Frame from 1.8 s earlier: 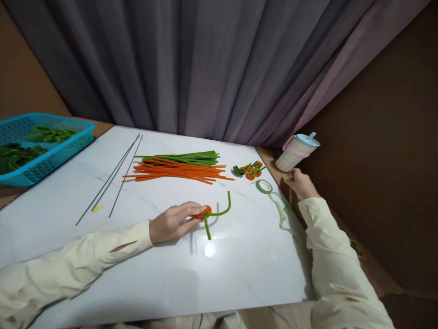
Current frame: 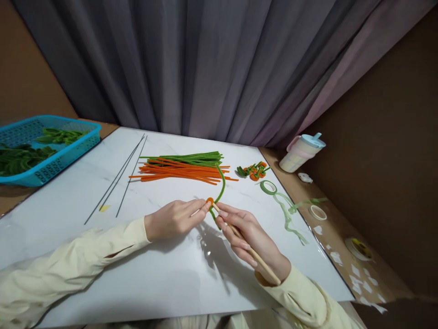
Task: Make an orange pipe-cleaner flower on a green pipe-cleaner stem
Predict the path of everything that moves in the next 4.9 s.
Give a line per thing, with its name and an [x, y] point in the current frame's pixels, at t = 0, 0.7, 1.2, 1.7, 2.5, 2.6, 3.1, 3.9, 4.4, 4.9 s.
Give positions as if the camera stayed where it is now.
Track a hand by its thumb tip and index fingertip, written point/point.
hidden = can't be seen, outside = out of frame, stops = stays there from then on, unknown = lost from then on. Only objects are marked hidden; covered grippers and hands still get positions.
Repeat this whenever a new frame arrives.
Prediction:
orange pipe-cleaner flower with green stem: [211, 204] [209, 210] [208, 215] [210, 214] [212, 204] [211, 205] [210, 205] [206, 207] stops
wooden stick: [246, 245] [246, 249] [247, 247] [246, 249] [245, 235] [245, 235] [243, 244] hidden hidden hidden
left hand: [201, 214]/[211, 208] [207, 214]/[206, 217] [210, 222]/[206, 216] [212, 218]/[212, 215] [208, 202]/[217, 199] [209, 201]/[217, 199] [212, 202]/[219, 203] [210, 201]/[215, 208] [210, 204]/[215, 208] [207, 201]/[212, 204]
right hand: [219, 213]/[213, 210] [218, 216]/[209, 210] [219, 222]/[208, 212] [218, 221]/[211, 227] [218, 208]/[217, 215] [219, 209]/[212, 206] [216, 210]/[208, 201] [213, 215]/[205, 199] [222, 230]/[206, 200] [220, 220]/[204, 212]

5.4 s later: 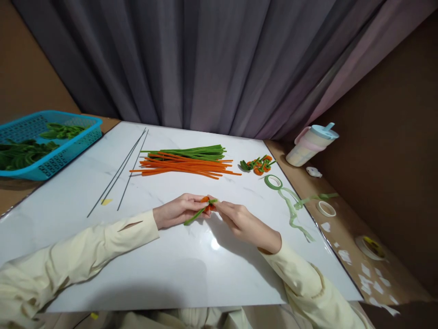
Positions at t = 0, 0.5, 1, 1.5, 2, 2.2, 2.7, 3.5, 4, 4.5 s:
wooden stick: hidden hidden hidden hidden [218, 202] [221, 206] [231, 198] [235, 200] [238, 201] [238, 201]
left hand: [209, 205]/[216, 204] [210, 204]/[218, 199] [209, 201]/[217, 200] [206, 200]/[216, 195] [206, 199]/[214, 193] [205, 197]/[213, 192] [205, 201]/[215, 197] [208, 208]/[214, 206] [210, 208]/[214, 209] [211, 207]/[210, 205]
right hand: [221, 213]/[204, 204] [217, 206]/[215, 219] [219, 209]/[222, 220] [221, 205]/[222, 216] [218, 203]/[214, 213] [218, 205]/[213, 191] [237, 199]/[233, 199] [207, 201]/[206, 206] [215, 208]/[214, 210] [216, 208]/[213, 212]

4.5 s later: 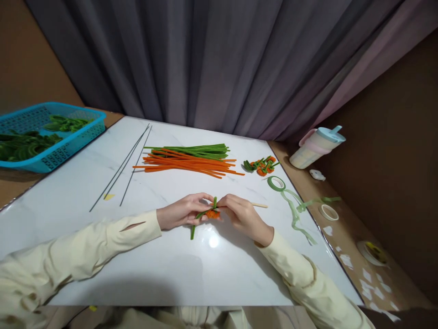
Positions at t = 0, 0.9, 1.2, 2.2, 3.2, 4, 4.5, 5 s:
orange pipe-cleaner flower with green stem: [212, 212] [212, 211] [211, 208] [212, 217] [210, 210] [208, 220] [209, 225] [217, 210]
left hand: [215, 207]/[214, 204] [208, 207]/[209, 204] [209, 206]/[206, 206] [210, 212]/[206, 216] [210, 193]/[212, 204] [212, 215]/[210, 224] [219, 217]/[209, 227] [214, 211]/[220, 209]
right hand: [221, 208]/[217, 211] [218, 205]/[214, 210] [221, 198]/[222, 206] [224, 215]/[217, 221] [223, 211]/[220, 217] [227, 225]/[217, 222] [222, 230]/[217, 226] [224, 207]/[227, 221]

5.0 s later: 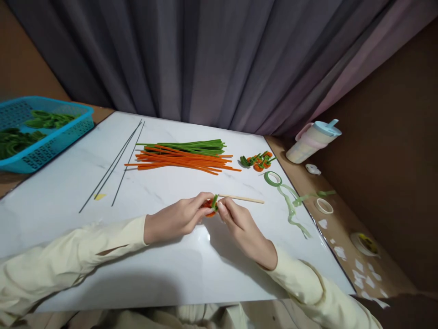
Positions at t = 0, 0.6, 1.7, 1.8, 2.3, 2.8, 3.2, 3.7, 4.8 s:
orange pipe-cleaner flower with green stem: [211, 207] [211, 214] [211, 211] [209, 207] [212, 211] [211, 207] [212, 213] [212, 227] [212, 213]
left hand: [209, 209]/[215, 206] [212, 210]/[210, 209] [210, 207]/[211, 207] [206, 205]/[209, 204] [204, 215]/[214, 205] [209, 208]/[214, 200] [212, 203]/[219, 198] [215, 219]/[216, 224] [212, 215]/[216, 211]
right hand: [219, 204]/[223, 219] [225, 217]/[222, 225] [230, 208]/[216, 204] [235, 201]/[223, 201] [211, 218]/[224, 221] [217, 207]/[215, 215] [219, 208]/[221, 221] [214, 217]/[217, 224] [212, 223]/[217, 215]

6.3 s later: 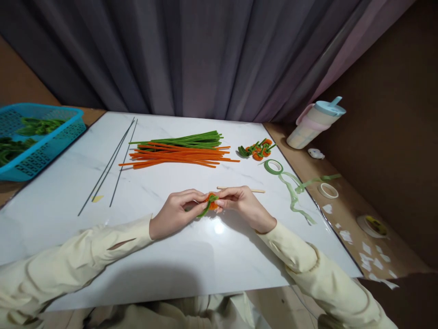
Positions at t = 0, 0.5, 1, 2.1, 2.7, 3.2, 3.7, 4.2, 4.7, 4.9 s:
orange pipe-cleaner flower with green stem: [212, 202] [212, 205] [212, 197] [211, 189] [207, 190] [208, 199] [208, 197] [201, 177] [185, 151] [185, 155]
wooden stick: [255, 191] [255, 191] [255, 191] [255, 191] [255, 191] [255, 191] [255, 191] [230, 182] [215, 181] [213, 184]
left hand: [207, 205]/[211, 203] [210, 202]/[211, 197] [207, 199]/[209, 193] [214, 182]/[211, 192] [209, 183]/[211, 191] [212, 193]/[213, 195] [210, 191]/[213, 192] [201, 173]/[206, 168] [184, 161]/[186, 140] [185, 165]/[189, 144]
right hand: [214, 203]/[213, 202] [215, 204]/[214, 196] [216, 199]/[214, 190] [221, 184]/[216, 184] [214, 191]/[217, 203] [217, 194]/[220, 196] [234, 179]/[240, 183] [240, 182]/[236, 186] [205, 163]/[191, 154] [201, 163]/[191, 150]

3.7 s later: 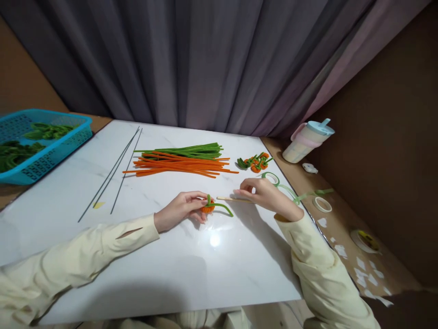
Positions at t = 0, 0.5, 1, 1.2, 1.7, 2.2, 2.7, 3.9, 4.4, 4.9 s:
orange pipe-cleaner flower with green stem: [209, 207] [203, 187] [192, 164] [191, 167] [196, 171] [198, 174] [199, 177] [198, 180] [196, 182] [196, 185]
wooden stick: [234, 199] [230, 193] [230, 195] [227, 198] [231, 204] [231, 212] [235, 213] hidden hidden hidden
left hand: [211, 202]/[214, 202] [204, 183]/[209, 179] [190, 173]/[194, 154] [190, 176]/[196, 158] [194, 176]/[198, 161] [199, 175]/[200, 167] [200, 175]/[206, 169] [198, 179]/[208, 175] [195, 182]/[207, 179] [195, 180]/[210, 179]
right hand: [234, 190]/[240, 194] [239, 193]/[235, 197] [210, 175]/[197, 166] [206, 176]/[196, 162] [206, 182]/[194, 164] [205, 187]/[196, 170] [207, 190]/[195, 179] [219, 198]/[201, 170] [219, 200]/[197, 173] [218, 198]/[195, 181]

